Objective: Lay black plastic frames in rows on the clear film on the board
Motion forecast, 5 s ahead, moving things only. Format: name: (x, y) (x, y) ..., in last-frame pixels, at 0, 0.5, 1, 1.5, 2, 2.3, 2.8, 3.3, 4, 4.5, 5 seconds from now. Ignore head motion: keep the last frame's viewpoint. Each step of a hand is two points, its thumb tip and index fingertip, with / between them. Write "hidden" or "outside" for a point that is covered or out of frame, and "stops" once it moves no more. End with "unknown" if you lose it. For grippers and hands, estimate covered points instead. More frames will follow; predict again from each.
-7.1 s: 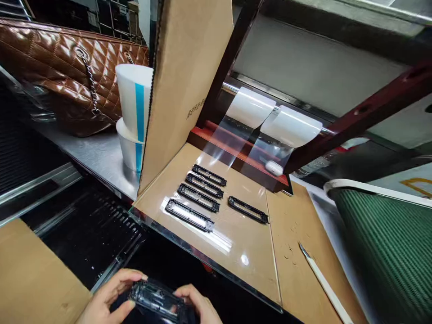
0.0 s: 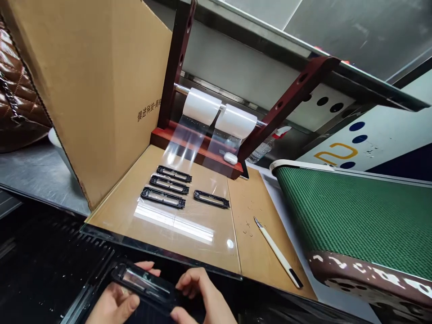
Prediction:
black plastic frame: (145, 285) (142, 295) (149, 299) (146, 301) (38, 310) outside outside outside hidden hidden hidden
black plastic frame: (163, 198) (163, 198) (163, 198) (163, 198) (163, 198) (163, 198) (163, 198) (163, 198) (164, 207) (145, 282) (123, 290)
right hand: (178, 314)/(179, 290) (174, 317)/(178, 305) (180, 316)/(179, 308) (176, 317)/(173, 302) (173, 285)/(172, 263) (173, 286)/(171, 264) (171, 291)/(168, 269) (172, 299)/(166, 280) (182, 224)/(184, 211) (185, 309)/(180, 288) (174, 298)/(166, 279)

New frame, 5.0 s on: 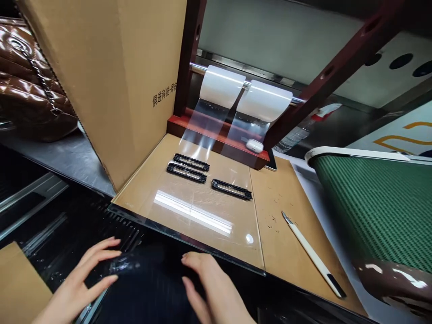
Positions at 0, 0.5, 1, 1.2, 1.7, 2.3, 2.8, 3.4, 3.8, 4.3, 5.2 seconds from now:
black plastic frame: (145, 265) (91, 281) (103, 283) hidden hidden hidden hidden hidden hidden hidden hidden
black plastic frame: (186, 173) (186, 173) (186, 173) (186, 173) (186, 173) (157, 235) (144, 260) (140, 266) (146, 272) (144, 263) (111, 253)
left hand: (110, 271)/(116, 254) (86, 285)/(81, 282) (88, 289)/(81, 280) (90, 284)/(84, 274) (111, 252)/(109, 242) (145, 252)/(152, 242) (116, 260)/(125, 236) (111, 273)/(119, 240) (113, 278)/(116, 245) (113, 267)/(117, 238) (84, 263)/(85, 242)
right hand: (192, 280)/(183, 262) (201, 263)/(194, 248) (204, 255)/(197, 242) (205, 202)/(202, 188) (209, 181)/(202, 171) (187, 251)/(191, 236) (186, 286)/(182, 267) (178, 287)/(174, 259) (139, 303)/(150, 253) (153, 289)/(160, 249) (144, 247)/(144, 235)

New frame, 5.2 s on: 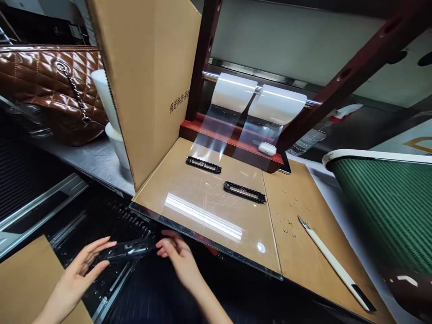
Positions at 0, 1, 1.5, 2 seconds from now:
left hand: (106, 256)/(106, 238) (98, 272)/(91, 261) unknown
right hand: (162, 244)/(160, 234) (170, 253)/(170, 248) (166, 263)/(167, 256) unknown

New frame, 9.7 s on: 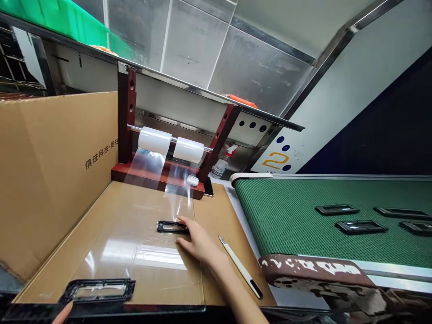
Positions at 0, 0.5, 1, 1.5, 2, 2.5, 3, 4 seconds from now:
black plastic frame: (173, 228) (174, 226) (170, 242) (171, 253) (174, 255) (170, 259) (173, 256) (163, 256)
clear film strip: (178, 189) (178, 189) (180, 188) (184, 197) (182, 202) (181, 202) (178, 200) (177, 199)
right hand: (181, 239)/(178, 216) (181, 229)/(177, 214) (177, 249)/(175, 227) (181, 265)/(177, 235) (183, 272)/(176, 241) (180, 273)/(168, 252) (178, 270)/(171, 244) (168, 268)/(159, 245)

